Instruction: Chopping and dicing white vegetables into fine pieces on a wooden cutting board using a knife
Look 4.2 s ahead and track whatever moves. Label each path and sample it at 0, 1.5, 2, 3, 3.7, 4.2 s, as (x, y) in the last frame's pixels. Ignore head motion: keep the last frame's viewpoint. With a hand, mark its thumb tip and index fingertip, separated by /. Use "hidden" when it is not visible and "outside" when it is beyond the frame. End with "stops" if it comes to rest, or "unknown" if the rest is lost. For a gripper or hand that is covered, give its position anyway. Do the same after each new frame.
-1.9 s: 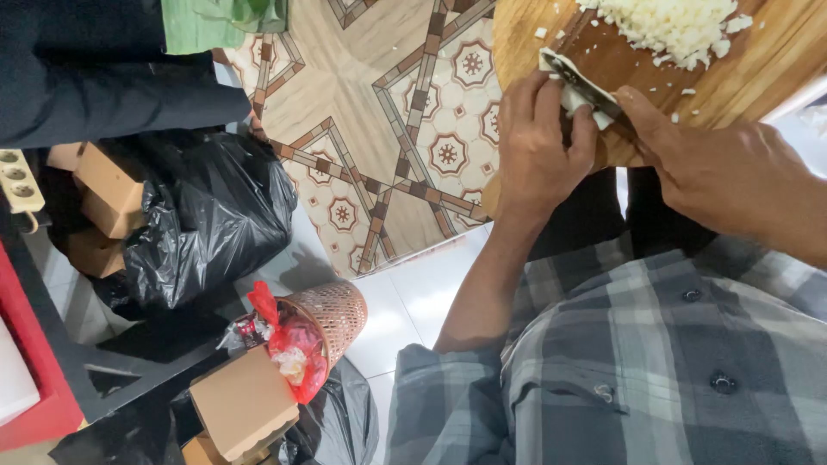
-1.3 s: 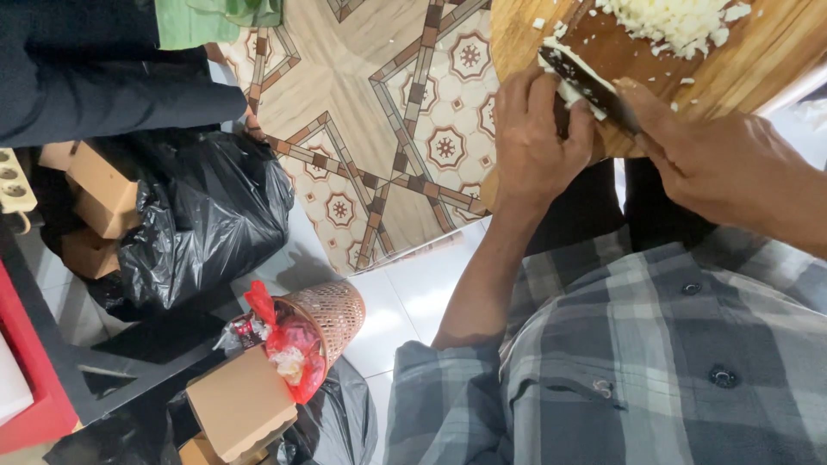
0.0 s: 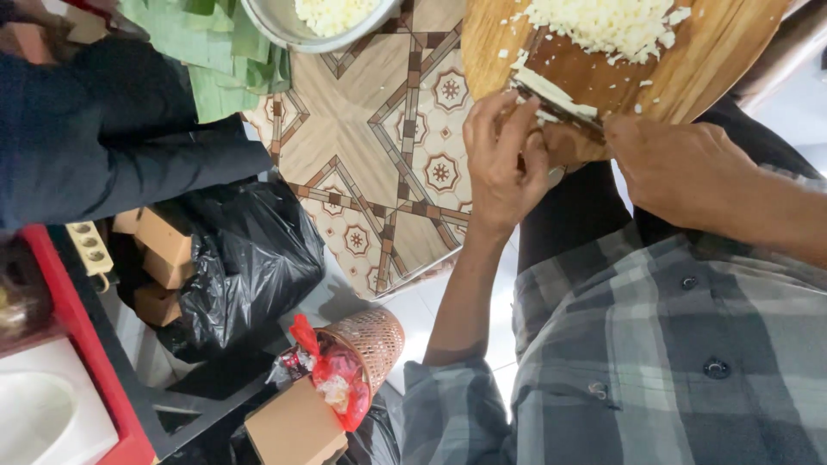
kitchen knife: (571, 115) (630, 111) (606, 119) (692, 103) (648, 116) (630, 121)
thin white vegetable slice: (552, 98) (565, 112) (567, 119) (560, 122) (572, 107) (571, 106)
left hand: (531, 130)/(535, 102) (560, 127)/(558, 112) (541, 139)/(559, 104) (548, 142)/(556, 107) (584, 103)/(565, 99) (570, 112)/(568, 88)
right hand: (632, 160)/(632, 155) (696, 126)/(663, 98) (640, 131)/(634, 98) (759, 126)/(734, 102) (696, 143)/(712, 138) (708, 180)/(660, 121)

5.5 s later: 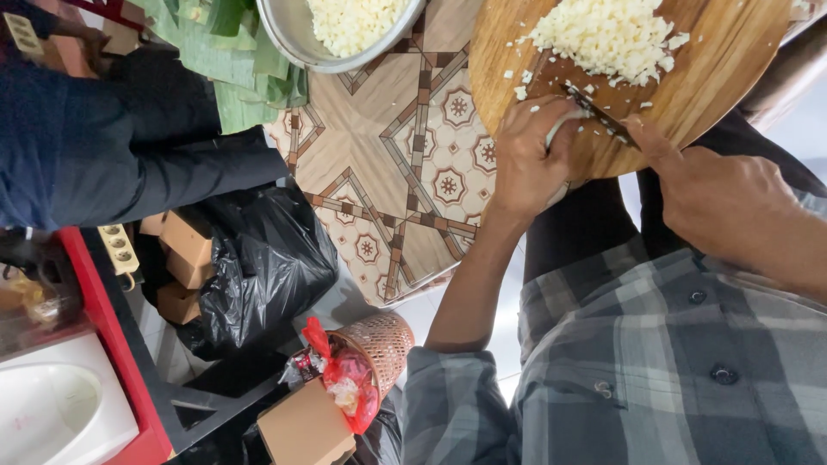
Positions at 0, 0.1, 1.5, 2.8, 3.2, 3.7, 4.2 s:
thin white vegetable slice: (563, 124) (564, 123) (573, 108) (573, 106) (571, 107) stops
right hand: (667, 191)/(635, 117) (685, 184)/(646, 117) (664, 185)/(643, 111) (672, 179)/(628, 104) (652, 189)/(630, 112) (662, 192)/(633, 114) (672, 179)/(634, 108)

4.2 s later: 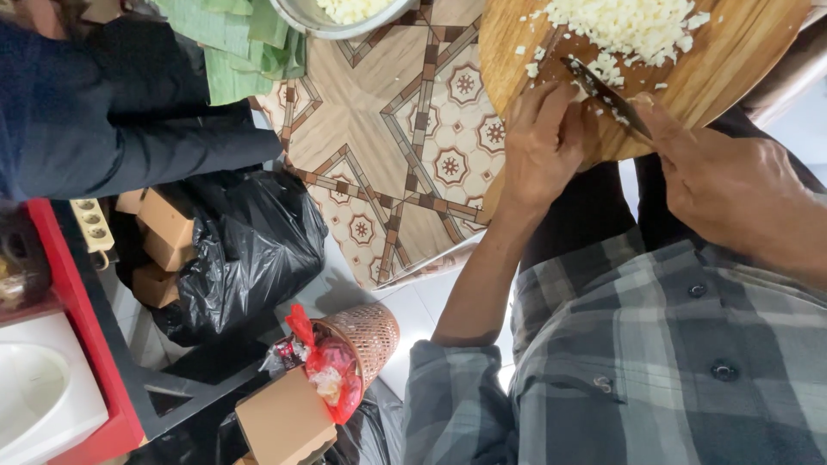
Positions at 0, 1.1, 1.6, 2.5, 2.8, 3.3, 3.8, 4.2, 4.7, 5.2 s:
kitchen knife: (614, 102) (607, 101) (602, 105) (594, 109) (600, 104) (589, 108) (590, 112) (591, 107) (586, 108) (583, 118)
thin white vegetable slice: (579, 93) (577, 99) (574, 99) (572, 101) (569, 102) (568, 106) (566, 109) stops
left hand: (580, 108)/(576, 90) (579, 119)/(578, 92) (568, 111)/(569, 101) (564, 118)/(566, 99) (560, 121)/(562, 100) (564, 114)/(564, 98) (559, 117)/(558, 106) stops
right hand: (678, 171)/(645, 97) (664, 166)/(632, 93) (669, 176)/(635, 103) (662, 176)/(624, 111) (665, 169)/(630, 96) (649, 172)/(617, 100) (653, 177)/(618, 108) (653, 169)/(620, 102) (642, 164)/(608, 98) (640, 186)/(614, 117)

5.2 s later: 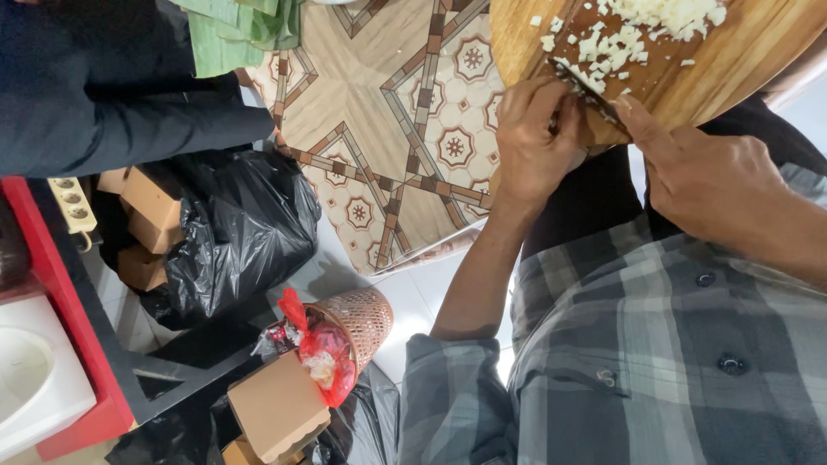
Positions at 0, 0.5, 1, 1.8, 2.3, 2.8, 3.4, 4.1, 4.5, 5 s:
kitchen knife: (596, 98) (597, 95) (602, 92) (591, 102) (592, 97) (586, 102) (591, 98) (580, 110) stops
thin white vegetable slice: (574, 87) (573, 88) (571, 88) (567, 91) (564, 92) (563, 93) (563, 95) (557, 99) stops
left hand: (569, 98)/(569, 87) (567, 98)/(567, 87) (565, 102)/(561, 89) (563, 100)/(565, 88) (558, 109)/(558, 94) (560, 106)/(558, 95) (560, 108)/(556, 89) (553, 111)/(552, 103) (551, 112)/(551, 105) (537, 122)/(543, 107)
right hand: (652, 172)/(628, 98) (656, 162)/(630, 91) (657, 158)/(631, 88) (644, 169)/(619, 95) (653, 163)/(626, 92) (643, 166)/(618, 96) (648, 161)/(625, 89) (639, 175)/(613, 104) (640, 167)/(616, 101) (635, 167)/(613, 100)

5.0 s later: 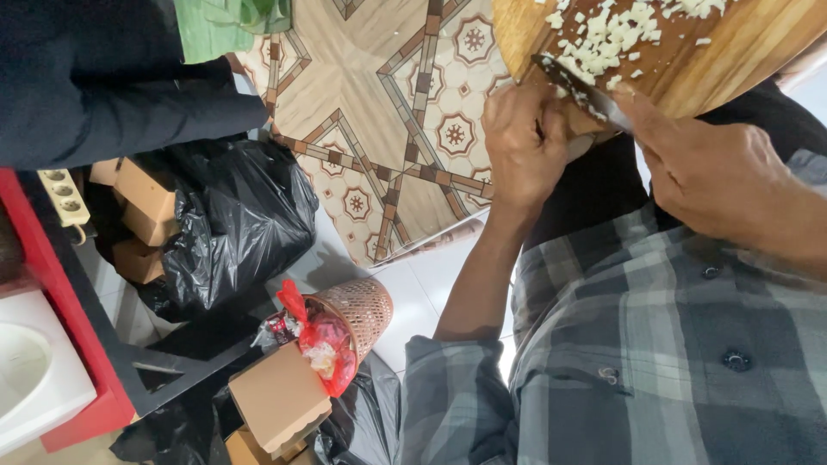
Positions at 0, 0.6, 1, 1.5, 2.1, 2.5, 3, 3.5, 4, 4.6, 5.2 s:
kitchen knife: (588, 94) (578, 106) (578, 108) (577, 114) (660, 30) (715, 37) (744, 39) (740, 58) (726, 84) (736, 83) (726, 95)
pile of diced white vegetable: (659, 10) (659, 10) (659, 10) (659, 10) outside outside stops
left hand: (543, 110)/(550, 94) (540, 111)/(544, 96) (540, 108)/(539, 88) (533, 106)/(526, 83) (574, 16)/outside (623, 99)/(704, 16) (589, 92)/outside outside outside outside outside
right hand: (647, 157)/(624, 86) (637, 167)/(605, 100) (628, 161)/(608, 100) (644, 169)/(607, 107) (760, 67)/(718, 10) (780, 19)/(759, 1) (786, 51)/(815, 6) (779, 94)/(810, 34) (762, 112)/(792, 60) (774, 106)/(796, 68) (768, 127)/(796, 73)

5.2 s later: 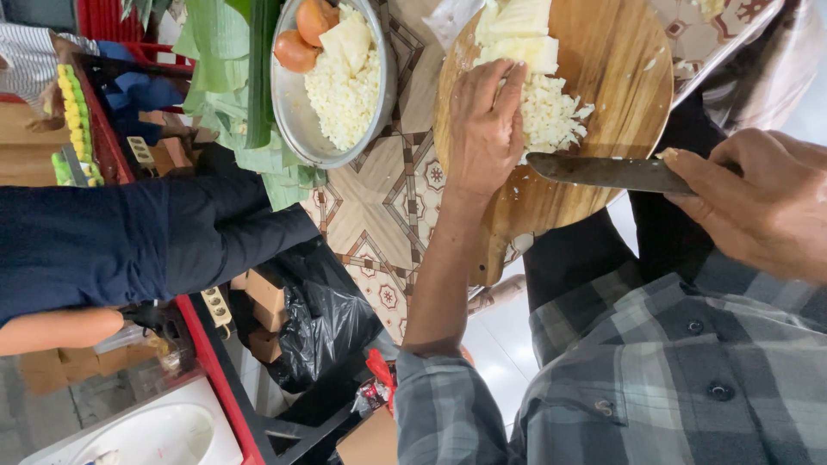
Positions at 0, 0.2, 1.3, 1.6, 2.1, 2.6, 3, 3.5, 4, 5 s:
kitchen knife: (628, 174) (629, 175) (642, 182) (643, 182) (638, 176) (539, 187) (553, 122) (566, 114) (578, 111) (597, 114)
pile of diced white vegetable: (548, 115) (548, 115) (548, 115) (548, 115) (548, 115) (548, 115) (530, 85) (526, 71) stops
white vegetable chunk: (510, 34) (510, 34) (510, 34) (510, 34) (531, 24) (493, 54) (454, 85) (465, 137) (464, 157) (479, 173)
left hand: (513, 102)/(518, 63) (516, 101)/(521, 65) (531, 75)/(523, 49) (529, 73)/(526, 61) (521, 67)/(538, 33) unknown
right hand: (675, 194)/(677, 150) (680, 198)/(677, 151) (694, 205)/(688, 159) (703, 207)/(695, 156) (697, 196)/(688, 165) (593, 188)/(597, 196) (631, 114)/(636, 123) (614, 112)/(640, 129) (622, 116)/(658, 128) (646, 126)/(685, 136)

